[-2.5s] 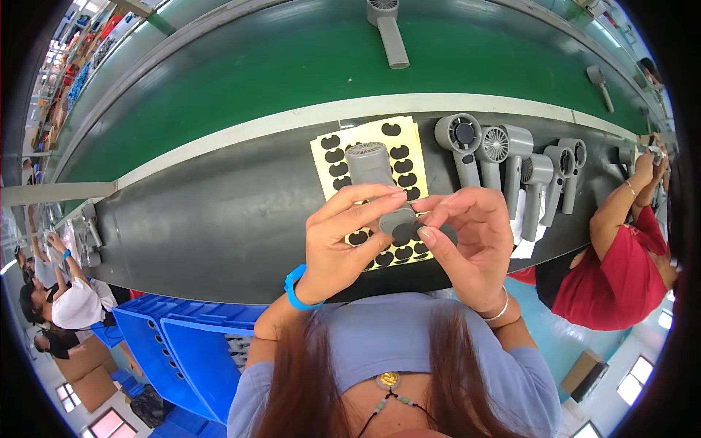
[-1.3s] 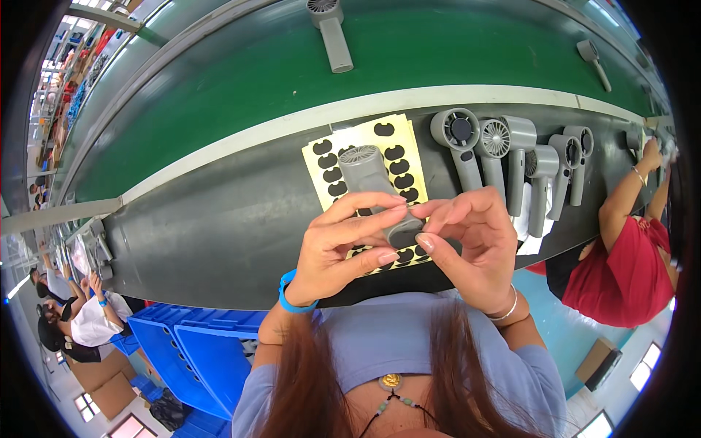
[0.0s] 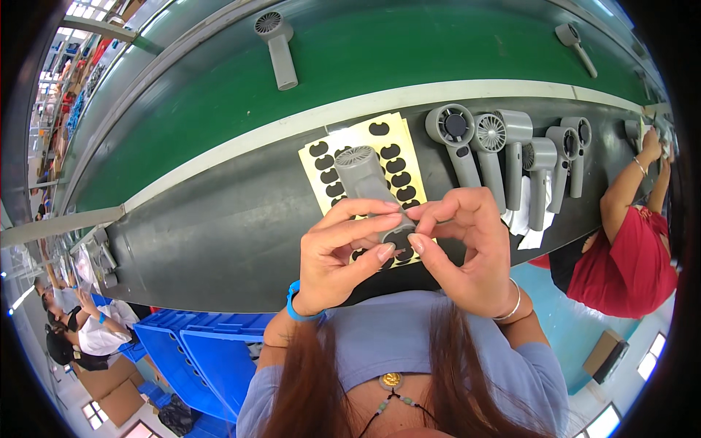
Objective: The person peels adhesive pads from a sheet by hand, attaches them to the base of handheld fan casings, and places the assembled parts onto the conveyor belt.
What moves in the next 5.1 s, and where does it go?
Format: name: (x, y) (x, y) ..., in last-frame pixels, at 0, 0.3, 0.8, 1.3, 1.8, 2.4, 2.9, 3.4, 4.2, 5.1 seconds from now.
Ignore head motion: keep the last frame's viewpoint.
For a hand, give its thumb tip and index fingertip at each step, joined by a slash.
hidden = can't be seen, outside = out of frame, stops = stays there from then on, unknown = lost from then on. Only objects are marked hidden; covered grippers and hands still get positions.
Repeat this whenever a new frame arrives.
gray handheld fan casing: (369, 186) (368, 199) (306, 233) (325, 53) (326, 28) stops
gray handheld fan casing: (278, 46) (278, 46) (278, 46) (219, 69) (221, 68) (287, 243) (294, 243) (310, 225) (311, 223) (344, 221)
black adhesive pad: (399, 238) (399, 241) (355, 232) hidden hidden hidden hidden hidden hidden hidden
black adhesive pad: (319, 149) (319, 149) (319, 149) (319, 149) (319, 149) (319, 149) (315, 154) (377, 174) (378, 232) (378, 268)
left hand: (387, 250)/(397, 216) (388, 249)/(397, 217) (350, 238)/(350, 214) (253, 97)/(247, 94) (212, 81)/(206, 82) (305, 241)/(288, 218) (318, 246)/(303, 223) (330, 241)/(322, 218) (349, 235)/(320, 184) (371, 248)/(373, 225)
right hand: (419, 241)/(438, 211) (415, 239)/(434, 208) (374, 215)/(346, 177) (380, 83)/(345, 71) (399, 114)/(391, 102) (336, 152)/(335, 140) (329, 151)/(330, 142) (394, 168)/(401, 151) (408, 224)/(423, 193) (408, 253)/(422, 221)

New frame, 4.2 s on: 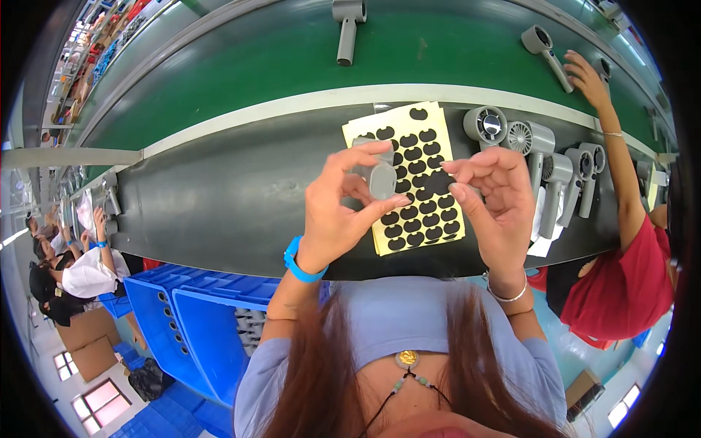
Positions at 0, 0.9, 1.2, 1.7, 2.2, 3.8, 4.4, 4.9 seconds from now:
gray handheld fan casing: (376, 168) (406, 169) (407, 168) (407, 164) (407, 162) hidden (383, 171) (415, 73)
black adhesive pad: (438, 182) (434, 214) (432, 211) (434, 204) (433, 204) (437, 207) (404, 206) hidden
left hand: (391, 198)/(379, 142) (410, 214)/(421, 187) (416, 223)/(421, 185) (418, 219)/(424, 184) (417, 216)/(425, 184) unknown
right hand: (454, 188)/(472, 163) (451, 215)/(469, 185) (447, 212)/(467, 185) (450, 206)/(475, 181) (450, 208)/(475, 183) (455, 209)/(479, 179) (411, 195)/(388, 164) (436, 121)/(410, 103)

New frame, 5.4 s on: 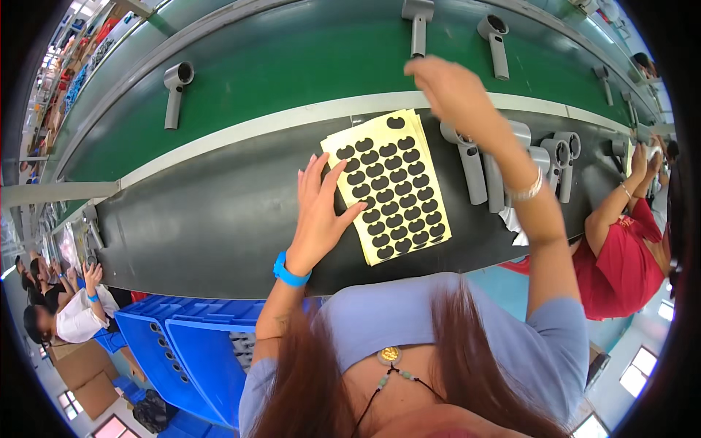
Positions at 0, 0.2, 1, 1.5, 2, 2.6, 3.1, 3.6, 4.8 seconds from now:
gray handheld fan casing: (496, 42) (496, 42) (496, 42) (483, 36) (513, 168) (431, 178) (432, 165) (431, 161) (423, 158)
black adhesive pad: (406, 142) (406, 142) (463, 169) (497, 187) (488, 193) (433, 207) (436, 201) stops
left hand: (361, 204)/(346, 162) (386, 195)/(372, 146) (400, 187)/(386, 133) (458, 63)/(479, 68) (433, 176)/(424, 128) (412, 215)/(416, 183) (416, 210)/(421, 181) stops
right hand: (428, 84)/(417, 72) (419, 139)/(418, 133) (453, 166)/(456, 162) (495, 183)/(500, 178) (495, 195)/(508, 180) (447, 209)/(466, 184) (450, 203)/(467, 181) (450, 201)/(470, 184) (451, 200)/(469, 178)

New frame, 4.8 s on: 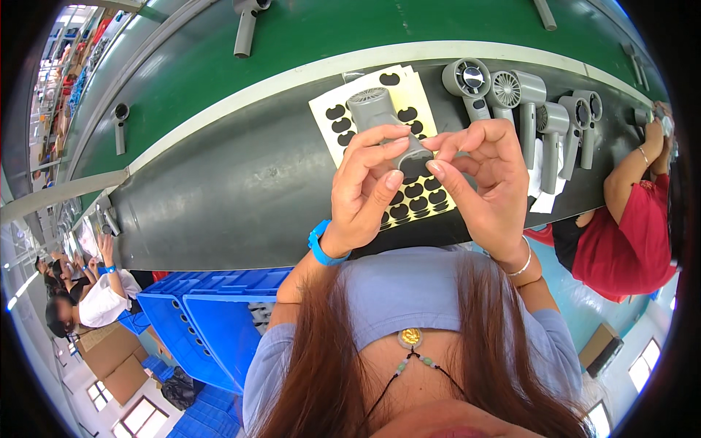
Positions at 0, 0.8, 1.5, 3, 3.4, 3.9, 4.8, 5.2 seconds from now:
gray handheld fan casing: (381, 119) (386, 119) outside outside outside (251, 18) stops
gray handheld fan casing: (544, 13) (544, 13) (544, 13) (544, 13) outside (266, 184) (398, 103) (410, 98)
black adhesive pad: (416, 168) (421, 166) (389, 26) hidden hidden hidden hidden hidden
black adhesive pad: (407, 114) (407, 114) (407, 114) hidden hidden hidden (438, 140) (435, 145)
left hand: (396, 174)/(403, 145) (409, 175)/(409, 145) (396, 32)/(391, 14) (364, 17)/outside (396, 6)/(392, 1) (356, 46)/outside (394, 136)/(415, 102) (419, 153)/(428, 114)
right hand: (437, 167)/(458, 141) (440, 160)/(460, 132) (430, 142)/(443, 102) outside outside (453, 38)/outside (458, 142)/(481, 102) (458, 144)/(477, 104)

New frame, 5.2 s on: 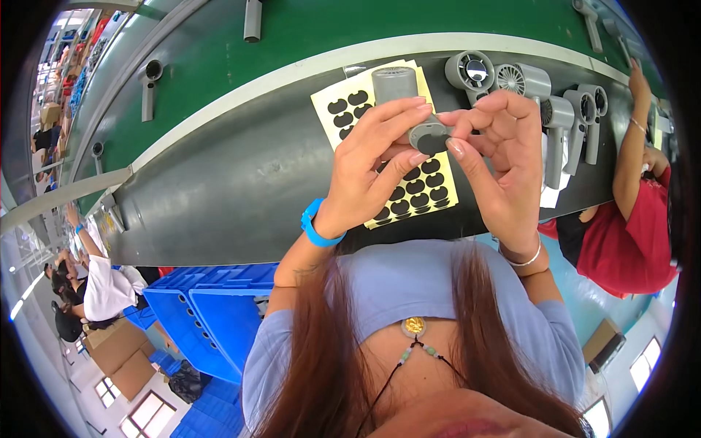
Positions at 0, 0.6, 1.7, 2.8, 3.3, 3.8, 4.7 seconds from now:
gray handheld fan casing: (403, 96) (408, 93) (415, 97) outside outside stops
gray handheld fan casing: (589, 22) (589, 22) (589, 22) (589, 22) (589, 22) (589, 22) (408, 113)
black adhesive pad: (382, 103) (382, 103) (382, 103) (382, 103) (380, 102) (397, 81) (461, 6)
left hand: (418, 152)/(425, 111) (421, 150)/(430, 110) (421, 152)/(434, 116) (342, 0)/outside (381, 147)/(365, 94) (374, 132)/(362, 92) (438, 117)/(408, 73)
right hand: (457, 142)/(477, 101) (458, 142)/(484, 103) (460, 143)/(479, 99) (437, 121)/(437, 109) (391, 98)/(395, 92) (539, 83)/(543, 73) (444, 83)/(486, 3)

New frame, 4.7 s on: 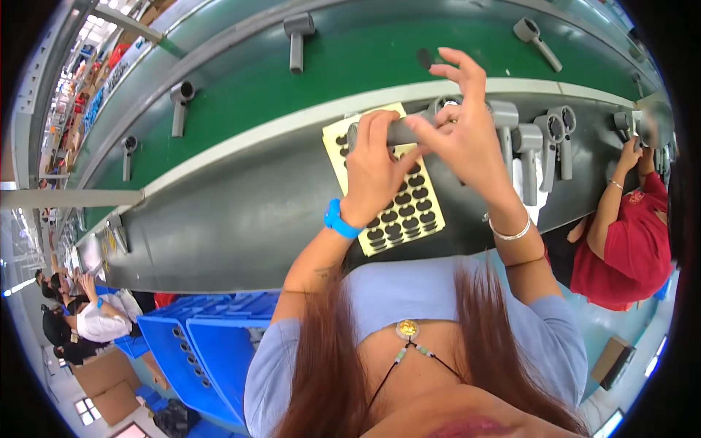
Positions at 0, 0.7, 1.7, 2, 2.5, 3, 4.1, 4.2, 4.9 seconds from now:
gray handheld fan casing: (392, 132) (387, 148) (388, 138) (386, 138) (385, 137) (383, 136) (391, 140) stops
black adhesive pad: (426, 58) (410, 170) (414, 153) (411, 153) (406, 153) (408, 151) (412, 154) stops
left hand: (420, 149)/(395, 114) (400, 179)/(401, 143) (409, 178)/(403, 157) (400, 171)/(396, 155) (395, 164)/(396, 154) (390, 160)/(393, 149) (405, 174)/(401, 146) stops
right hand: (421, 118)/(447, 52) (430, 170)/(434, 143) (434, 158)/(453, 133) (431, 160)/(450, 135) (426, 158)/(447, 133) (431, 154)/(446, 129) (432, 160)/(451, 135) stops

